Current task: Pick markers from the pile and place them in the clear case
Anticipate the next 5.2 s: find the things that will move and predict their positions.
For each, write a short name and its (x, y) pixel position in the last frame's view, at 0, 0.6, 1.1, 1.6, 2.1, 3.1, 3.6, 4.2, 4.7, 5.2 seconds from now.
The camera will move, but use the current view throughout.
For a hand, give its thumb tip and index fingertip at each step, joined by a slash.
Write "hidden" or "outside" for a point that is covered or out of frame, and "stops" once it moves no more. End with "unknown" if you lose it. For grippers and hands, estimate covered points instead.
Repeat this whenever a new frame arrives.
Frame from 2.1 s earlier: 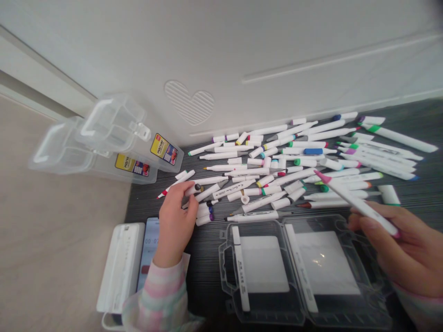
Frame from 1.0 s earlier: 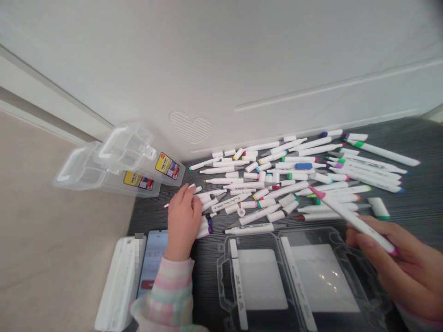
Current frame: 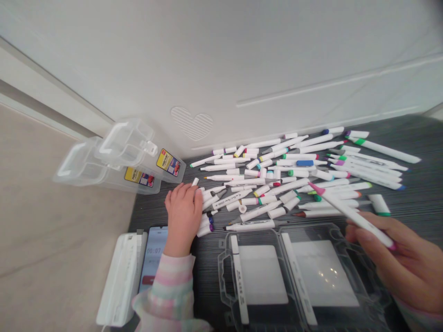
white cap with mint green end: (195, 183) (195, 186) (185, 194) (186, 194) (188, 190) hidden hidden (188, 192) (212, 227) (210, 213)
left hand: (199, 193)/(199, 189) (193, 195)/(195, 193) (181, 196)/(183, 191) (182, 197)/(184, 191) (187, 196)/(187, 189) (189, 197)/(189, 190) (194, 198)/(193, 190) (194, 197)/(193, 190) (210, 223)/(214, 223) (206, 211)/(209, 209)

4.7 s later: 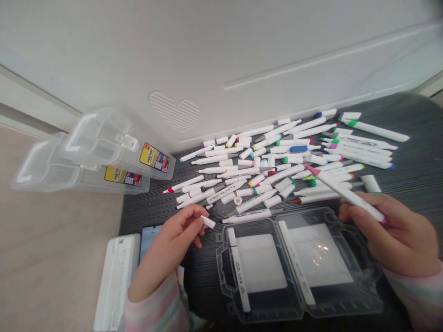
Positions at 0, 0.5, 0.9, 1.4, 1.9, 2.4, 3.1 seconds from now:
white cap with mint green end: (208, 222) (204, 208) (194, 199) (195, 207) (197, 214) (205, 215) (219, 205)
left hand: (206, 218)/(210, 218) (201, 206)/(203, 204) (191, 198)/(192, 196) (191, 204)/(193, 204) (193, 206)/(195, 208) (202, 209)/(198, 208) (219, 210)/(220, 202)

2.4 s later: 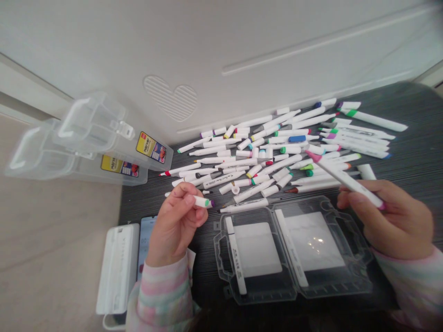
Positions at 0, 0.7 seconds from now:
white cap with mint green end: (201, 202) (216, 195)
left hand: (198, 196)/(195, 196) (216, 199)/(218, 192)

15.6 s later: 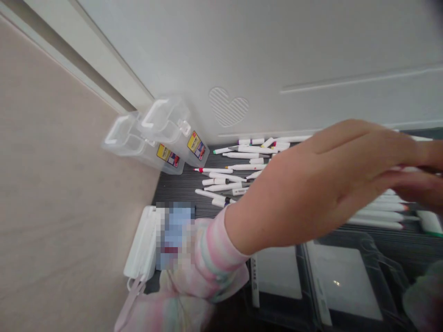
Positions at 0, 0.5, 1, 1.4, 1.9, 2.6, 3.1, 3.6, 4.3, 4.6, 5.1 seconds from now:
white marker with pink tip: (394, 163) (380, 158) (424, 167) (417, 174) (429, 191) (410, 179) (412, 160) (388, 163) (392, 191) (417, 198) outside

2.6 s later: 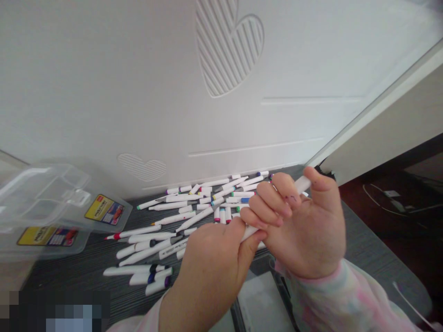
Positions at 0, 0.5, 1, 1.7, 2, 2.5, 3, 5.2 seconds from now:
white marker with pink tip: (255, 228) (246, 220) (231, 229) (246, 241) (247, 252) (259, 258) (254, 254) (206, 221)
white cap for pink marker: (301, 185) (285, 187) (276, 207) (295, 223) (295, 233) (291, 236) (307, 237) (249, 198)
left hand: (257, 235)/(244, 241) (244, 232)/(233, 249) (230, 238)/(219, 240) (244, 251)/(234, 248) (258, 267)/(238, 252) (263, 270)/(246, 261) (259, 268)/(240, 263) (210, 230)/(208, 215)
right hand: (316, 161)/(302, 210) (299, 166)/(286, 173) (286, 203)/(281, 202) (304, 160)/(276, 183) (279, 178)/(263, 199) (263, 190)/(254, 203) (300, 180)/(285, 194) (274, 187)/(261, 176)

